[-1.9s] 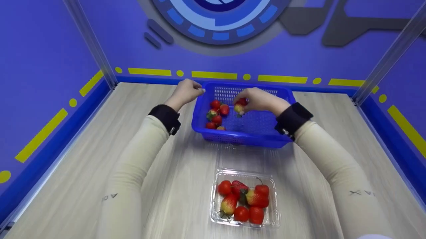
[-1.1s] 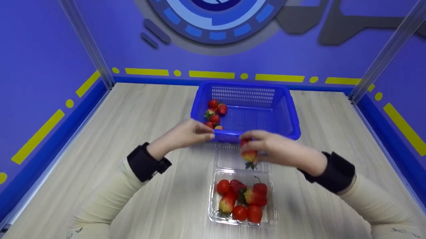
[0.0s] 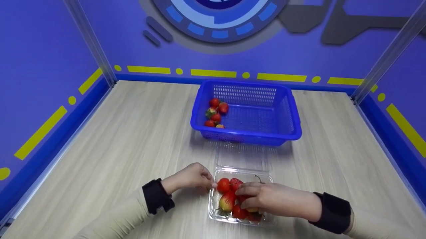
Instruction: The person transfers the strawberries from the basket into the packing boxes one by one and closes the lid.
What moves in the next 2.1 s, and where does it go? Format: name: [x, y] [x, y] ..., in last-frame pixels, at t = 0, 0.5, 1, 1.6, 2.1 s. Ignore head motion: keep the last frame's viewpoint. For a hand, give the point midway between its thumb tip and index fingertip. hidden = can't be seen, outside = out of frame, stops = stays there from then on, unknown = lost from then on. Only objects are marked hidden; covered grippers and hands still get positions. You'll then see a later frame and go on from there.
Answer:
left hand: [216, 189] [217, 189] [217, 189] [203, 137] unknown
right hand: [249, 211] [251, 213] [249, 212] [256, 146] unknown

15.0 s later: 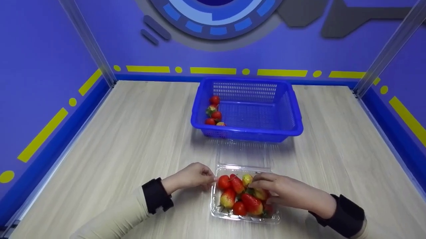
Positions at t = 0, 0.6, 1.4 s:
left hand: [217, 183] [195, 112] unknown
right hand: [260, 196] [261, 146] unknown

